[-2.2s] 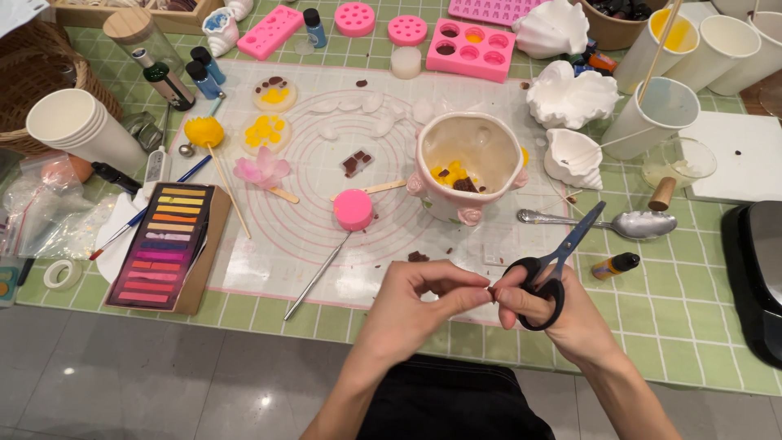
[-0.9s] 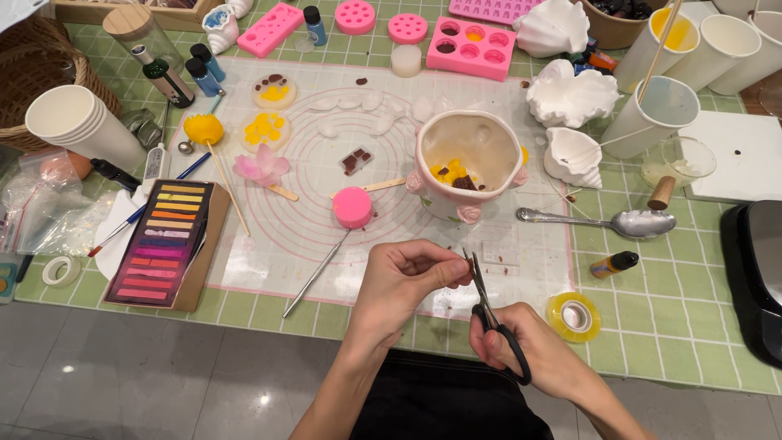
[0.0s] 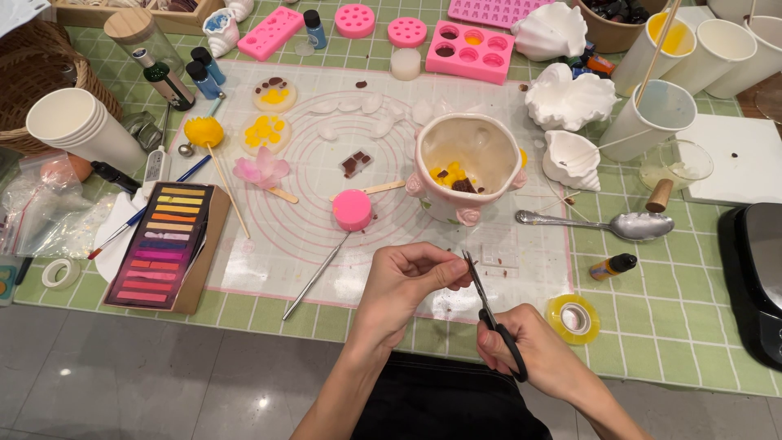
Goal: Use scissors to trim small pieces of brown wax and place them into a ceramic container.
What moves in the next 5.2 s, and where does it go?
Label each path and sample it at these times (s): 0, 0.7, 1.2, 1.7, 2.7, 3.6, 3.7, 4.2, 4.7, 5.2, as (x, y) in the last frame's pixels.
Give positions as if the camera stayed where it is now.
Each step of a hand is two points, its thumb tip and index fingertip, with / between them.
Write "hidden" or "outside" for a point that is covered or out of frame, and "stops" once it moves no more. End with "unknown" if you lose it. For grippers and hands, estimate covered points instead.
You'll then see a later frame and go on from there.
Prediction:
black-handled scissors: (490, 318) (496, 329) (498, 327) (498, 326) (493, 313) (558, 281) (556, 284) (565, 292) (501, 325) (502, 324)
small brown wax piece: (468, 265) (469, 266) (468, 265) (470, 266) (469, 255) (486, 293) (484, 297) (492, 286) (482, 272) (482, 271)
left hand: (461, 267)/(463, 265) (456, 270)/(463, 257) (463, 275)/(467, 260) (462, 274)/(468, 259) (463, 262)/(467, 248) (476, 296)/(489, 283) (479, 298)/(492, 286) (483, 290)/(485, 282) (472, 275)/(477, 270) (473, 274)/(478, 271)
right hand: (483, 334)/(500, 365) (490, 351)/(498, 374) (490, 354)/(510, 373) (482, 352)/(511, 377) (478, 332)/(500, 364) (494, 300)/(489, 297) (494, 303)/(492, 302) (511, 296)/(498, 312) (504, 352)/(504, 370) (496, 346)/(509, 370)

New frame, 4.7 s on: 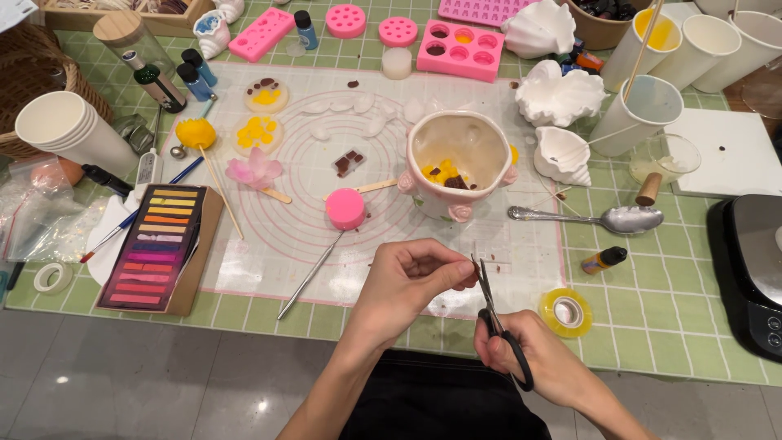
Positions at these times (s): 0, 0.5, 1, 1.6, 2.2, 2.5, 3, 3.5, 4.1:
black-handled scissors: (494, 318) (495, 318) (496, 314) (493, 320) (489, 319) (488, 320) (508, 314) (551, 286) (558, 282)
small brown wax piece: (474, 265) (474, 265) (473, 263) (470, 267) (469, 270) (468, 270) (460, 272) (476, 296) (490, 280)
left hand: (464, 269)/(469, 264) (465, 268)/(470, 264) (462, 265)/(467, 261) (464, 272)/(452, 257) (466, 272)/(436, 259) (466, 273)/(431, 257) (453, 274)/(453, 265) (469, 296)/(465, 273) (483, 297)/(483, 272)
right hand: (497, 344)/(498, 362) (489, 339)/(502, 363) (485, 330)/(503, 369) (493, 342)/(490, 365) (481, 340)/(495, 364) (484, 340)/(499, 367) (523, 303)/(498, 375) (492, 303)/(480, 295) (505, 289)/(493, 283)

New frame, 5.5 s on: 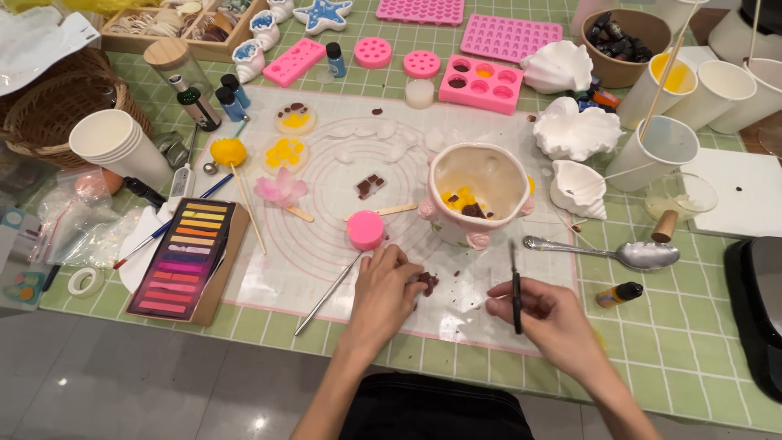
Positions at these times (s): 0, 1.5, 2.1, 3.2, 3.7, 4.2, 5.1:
black-handled scissors: (516, 288) (547, 300) (551, 297) (495, 338) stops
larger flat brown wax chunk: (426, 281) (477, 295) (455, 274) hidden hidden hidden hidden
small brown wax piece: hidden hidden (489, 312) (478, 285) (481, 285) stops
left hand: (422, 288)/(420, 273) (480, 306)/(467, 262) (454, 285)/(449, 268) (471, 288)/(473, 284) (473, 287)/(474, 286) (475, 287)/(476, 285) (477, 292)/(455, 279)
right hand: (495, 309)/(491, 299) (494, 314)/(491, 312) (496, 317)/(495, 321) (503, 366)/(489, 380) (492, 359)/(501, 385) (480, 356)/(504, 388) (501, 366)/(507, 386)

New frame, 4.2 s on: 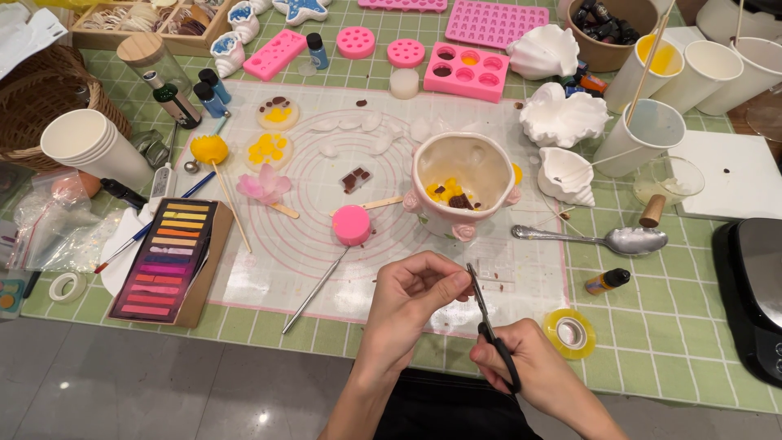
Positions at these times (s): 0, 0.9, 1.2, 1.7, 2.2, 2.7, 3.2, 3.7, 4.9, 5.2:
black-handled scissors: (489, 328) (490, 332) (490, 332) (490, 331) (491, 329) (543, 289) (551, 277) (501, 302) (490, 311) (491, 311)
small brown wax piece: (470, 277) (472, 281) (471, 282) (471, 283) (470, 284) (476, 304) (482, 285) (466, 268) stops
left hand: (463, 279)/(465, 277) (466, 284)/(443, 271) (465, 284)/(439, 275) (467, 284)/(442, 277) (465, 283)/(443, 275) (463, 301)/(476, 292) (472, 283)/(477, 276) (457, 266)/(463, 265) stops
right hand: (472, 347)/(497, 378) (492, 358)/(499, 377) (485, 356)/(498, 374) (484, 351)/(500, 374) (477, 348)/(505, 380) (488, 309)/(480, 309) (492, 291)/(487, 294) (490, 307)/(476, 342) (478, 322)/(503, 358) (477, 325)/(506, 362)

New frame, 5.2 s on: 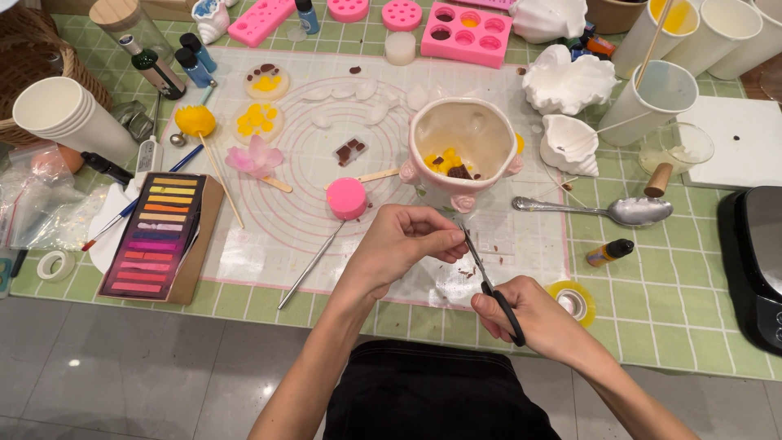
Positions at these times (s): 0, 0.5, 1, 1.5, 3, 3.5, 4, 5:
black-handled scissors: (489, 284) (505, 290) (492, 307) (492, 306) (563, 265) (577, 260) (560, 255) (500, 297)
small brown wax piece: (466, 235) (457, 242) (462, 247) (463, 252) (479, 275) (497, 265) (501, 260) (490, 243)
left hand: (457, 236)/(461, 236) (446, 240)/(452, 238) (456, 246)/(439, 234) (458, 252)/(433, 235) (472, 275)/(478, 256) (485, 269)/(493, 259) (489, 262)/(496, 248) (481, 255)/(482, 237)
right hand: (474, 297)/(505, 334) (497, 298)/(509, 346) (489, 324)/(493, 353) (485, 326)/(505, 355) (499, 284)/(486, 277) (510, 269)/(498, 266) (516, 258)/(524, 284) (492, 313)/(489, 351)

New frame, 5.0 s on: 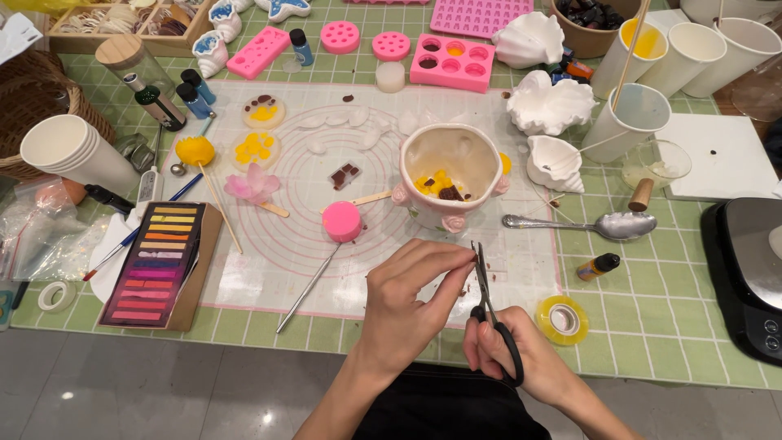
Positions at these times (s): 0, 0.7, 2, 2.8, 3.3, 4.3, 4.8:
black-handled scissors: (490, 310) (491, 312) (511, 289) (528, 276) (550, 278) (551, 270) (537, 261)
larger flat brown wax chunk: (396, 267) (396, 267) (396, 267) (449, 288) (466, 285) (415, 250) (390, 263)
left hand: (466, 270)/(466, 253) (467, 270)/(469, 256) (387, 221)/(386, 218) (443, 292)/(445, 278) (457, 291)/(454, 282) (417, 259)/(420, 250) (464, 292)/(461, 272)
right hand: (481, 326)/(481, 364) (478, 328)/(487, 366) (485, 301)/(497, 345) (472, 299)/(463, 292) (478, 297)/(476, 293) (486, 293)/(481, 293) (482, 281)/(470, 284)

